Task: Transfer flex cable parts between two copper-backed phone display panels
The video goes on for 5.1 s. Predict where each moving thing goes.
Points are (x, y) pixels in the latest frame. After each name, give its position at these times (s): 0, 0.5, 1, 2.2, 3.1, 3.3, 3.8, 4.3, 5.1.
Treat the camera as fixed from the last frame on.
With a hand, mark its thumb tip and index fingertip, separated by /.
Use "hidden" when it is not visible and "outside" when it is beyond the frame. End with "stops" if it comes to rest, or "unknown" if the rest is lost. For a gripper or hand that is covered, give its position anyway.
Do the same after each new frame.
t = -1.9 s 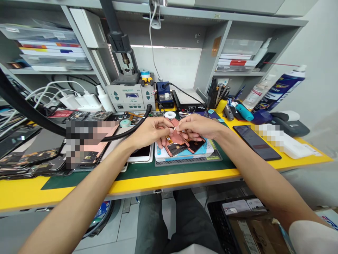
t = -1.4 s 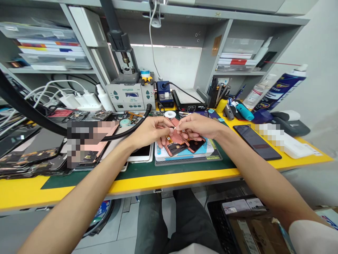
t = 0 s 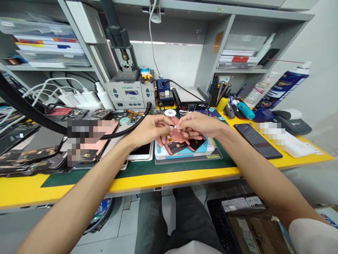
copper-backed phone display panel: (172, 141) (172, 141) (172, 140) (173, 137) (174, 136) (173, 136) (176, 137) (176, 135) (169, 136)
left hand: (176, 130)/(174, 130) (177, 130)/(174, 130) (177, 129)/(174, 128) (177, 128)/(174, 126) (178, 126)/(174, 125) (177, 126)/(173, 127) (181, 130)/(179, 129) (183, 128)/(182, 131) (175, 129)/(178, 133)

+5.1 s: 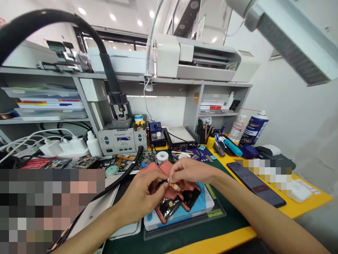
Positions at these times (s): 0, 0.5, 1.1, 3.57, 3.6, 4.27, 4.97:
small orange flex cable: (173, 186) (175, 184) (174, 180) (169, 180) stops
left hand: (168, 184)/(172, 187) (160, 195)/(171, 186) (162, 188)/(171, 187) unknown
right hand: (171, 182)/(174, 187) (170, 179)/(174, 185) (169, 175)/(173, 179) (171, 184)/(176, 187) (171, 184)/(176, 188) (170, 183)/(176, 190) (169, 183)/(172, 189)

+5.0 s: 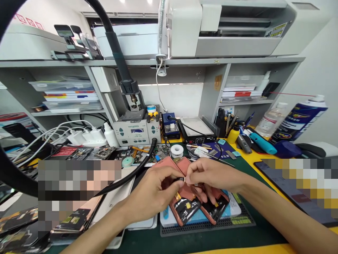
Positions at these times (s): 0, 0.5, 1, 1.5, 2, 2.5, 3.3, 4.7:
left hand: (182, 181)/(187, 186) (182, 182)/(187, 186) (181, 180)/(185, 183) (181, 178)/(184, 180) (182, 179)/(186, 184) (182, 178)/(184, 184) (182, 178)/(186, 184) (182, 179)/(186, 182)
right hand: (187, 182)/(190, 189) (187, 182)/(190, 189) (185, 176)/(191, 184) (183, 176)/(190, 185) (186, 180)/(190, 186) stops

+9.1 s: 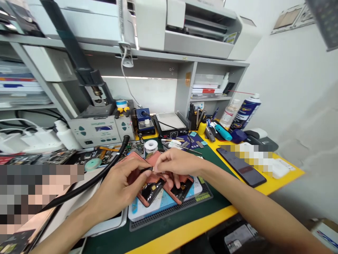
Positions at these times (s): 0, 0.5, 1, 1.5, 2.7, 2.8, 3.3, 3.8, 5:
copper-backed phone display panel: (142, 179) (144, 180) (143, 177) (142, 175) (138, 171) (139, 171) (140, 172) stops
copper-backed phone display panel: (171, 178) (171, 178) (171, 180) (171, 179) (168, 176) (168, 174) (169, 171) (169, 172) (169, 174)
left hand: (152, 174)/(154, 173) (153, 178)/(157, 171) (151, 174)/(155, 171) (149, 174)/(154, 168) (146, 169)/(149, 165) (146, 169)/(149, 164) (147, 168)/(149, 164) (148, 169)/(148, 171) (147, 169)/(149, 166)
right hand: (156, 172)/(158, 177) (158, 174)/(159, 178) (156, 172)/(158, 179) (155, 172)/(161, 182) (155, 169)/(159, 175) (156, 168)/(159, 173) (157, 166)/(160, 172) (157, 166)/(168, 172) (155, 168)/(162, 174)

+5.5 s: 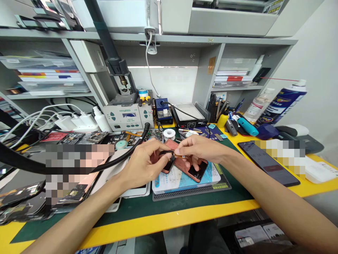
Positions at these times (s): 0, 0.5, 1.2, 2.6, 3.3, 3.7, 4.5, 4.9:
left hand: (170, 155)/(172, 153) (173, 162)/(179, 153) (174, 162)/(176, 155) (169, 156)/(173, 157) (169, 156)/(174, 155) stops

